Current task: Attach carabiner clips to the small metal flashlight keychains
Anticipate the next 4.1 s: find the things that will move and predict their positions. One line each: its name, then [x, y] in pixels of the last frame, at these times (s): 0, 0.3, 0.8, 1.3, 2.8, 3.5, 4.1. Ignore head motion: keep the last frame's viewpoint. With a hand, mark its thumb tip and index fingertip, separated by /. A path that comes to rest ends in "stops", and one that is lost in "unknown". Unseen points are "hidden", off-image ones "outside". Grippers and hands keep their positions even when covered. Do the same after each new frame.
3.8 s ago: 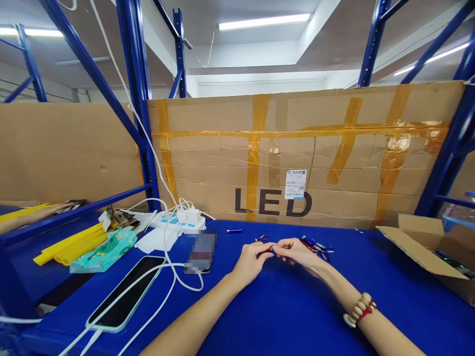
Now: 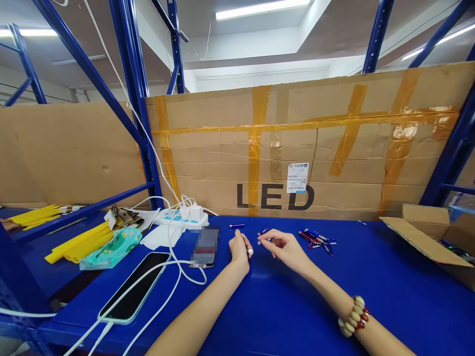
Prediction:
red metal flashlight keychain: [247, 249] [247, 251] [254, 246] [258, 251] [249, 237] [254, 242] [255, 243]
left hand: [240, 230]/[245, 242] [234, 233]/[239, 242] [245, 233]/[254, 245] [253, 235]/[259, 254] [247, 230]/[252, 238] [244, 229]/[257, 241] [246, 230]/[258, 241]
right hand: [261, 241]/[258, 242] [255, 249]/[254, 251] [260, 242]/[259, 243] [261, 248]/[264, 252] [267, 250]/[265, 233] [263, 252]/[260, 232] [264, 247]/[261, 232]

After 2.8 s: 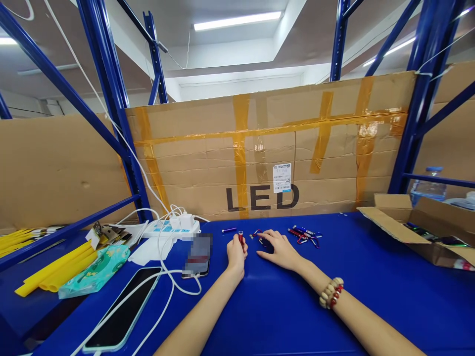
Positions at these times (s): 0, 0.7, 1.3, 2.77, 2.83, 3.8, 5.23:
red carabiner clip: [258, 232] hidden hidden [264, 234] [264, 234] [258, 244] [254, 238]
left hand: [239, 234]/[244, 241] [235, 233]/[249, 243] [237, 233]/[249, 243] [257, 231]/[251, 241] [258, 230]/[250, 241] [255, 239]/[249, 242] [249, 237]/[245, 239]
right hand: [259, 251]/[256, 235] [255, 253]/[252, 234] [256, 248]/[252, 234] [264, 232]/[258, 229] [263, 233]/[259, 231] [258, 247]/[253, 243] [260, 238]/[254, 240]

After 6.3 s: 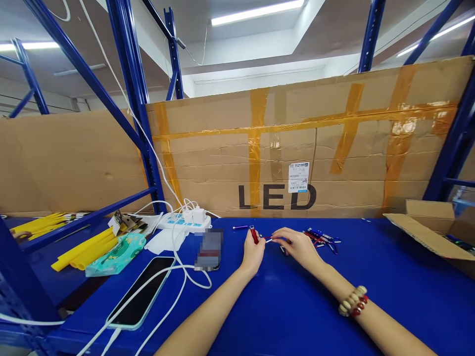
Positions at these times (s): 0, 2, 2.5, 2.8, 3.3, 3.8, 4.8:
red metal flashlight keychain: [255, 235] hidden [265, 237] [270, 238] [266, 237] [279, 242] [309, 231]
red carabiner clip: [270, 239] [271, 239] [273, 228] [271, 229] [269, 230] [273, 237] hidden
right hand: [275, 239]/[272, 240] [270, 242]/[269, 249] [278, 232]/[274, 232] [276, 232]/[272, 231] [274, 235]/[269, 229] [270, 241]/[263, 233] [316, 234]/[314, 233]

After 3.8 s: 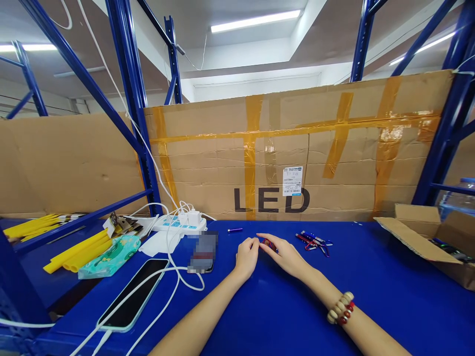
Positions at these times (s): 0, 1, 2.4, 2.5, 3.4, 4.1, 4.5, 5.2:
red metal flashlight keychain: [271, 245] [302, 235] hidden hidden hidden hidden hidden hidden
blue metal flashlight keychain: [235, 229] [235, 229] [235, 231] [234, 230] hidden [240, 231] [253, 238] [256, 242]
left hand: [256, 239]/[260, 250] [252, 243]/[256, 242] [246, 239]/[246, 230] [245, 238]/[244, 229] [243, 241]/[243, 231] [240, 232]/[241, 230] [257, 238]/[253, 241] [258, 242]/[256, 243]
right hand: [262, 244]/[257, 236] [308, 237]/[307, 236] [275, 244]/[274, 244] [276, 244]/[275, 244] [265, 241]/[259, 241] [282, 228]/[274, 228] [272, 250]/[270, 247] [272, 246]/[271, 247]

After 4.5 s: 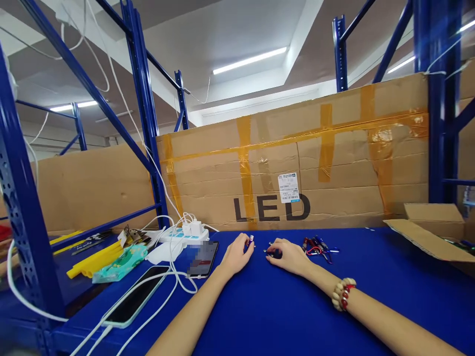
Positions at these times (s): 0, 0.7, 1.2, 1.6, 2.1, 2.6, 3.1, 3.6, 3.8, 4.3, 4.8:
blue metal flashlight keychain: [248, 242] [250, 247] [247, 247] [247, 249] [251, 252] stops
left hand: [252, 243]/[249, 247] [253, 247]/[253, 249] [253, 249]/[251, 248] [253, 251]/[251, 252] [259, 252]/[254, 259] [257, 253]/[257, 252] [258, 252]/[253, 256] [255, 251]/[248, 258] [255, 250]/[249, 261] [257, 250]/[252, 261] [257, 251]/[252, 261]

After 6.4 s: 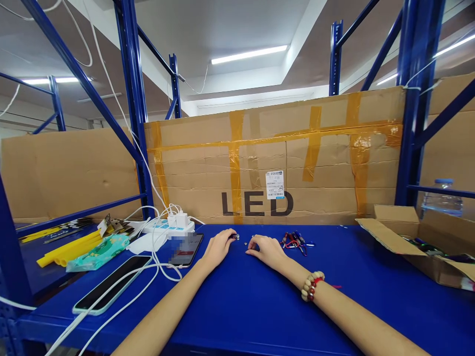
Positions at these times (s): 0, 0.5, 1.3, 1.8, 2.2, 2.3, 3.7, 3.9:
blue metal flashlight keychain: [232, 237] [238, 241] [239, 245] [232, 239] [235, 242] [235, 242] [241, 245] [243, 244]
left hand: [233, 238]/[237, 236] [242, 242]/[245, 240] [243, 248]/[243, 246] [236, 239]/[235, 238] [238, 243]/[237, 242] [239, 243]/[238, 242] [244, 247]/[243, 245] [245, 245]/[246, 242]
right hand: [247, 251]/[250, 250] [246, 236]/[245, 237] [243, 243]/[245, 245] [249, 246]/[246, 242] [246, 250]/[244, 243] [246, 250]/[243, 244] [248, 248]/[248, 250] [248, 239]/[248, 237]

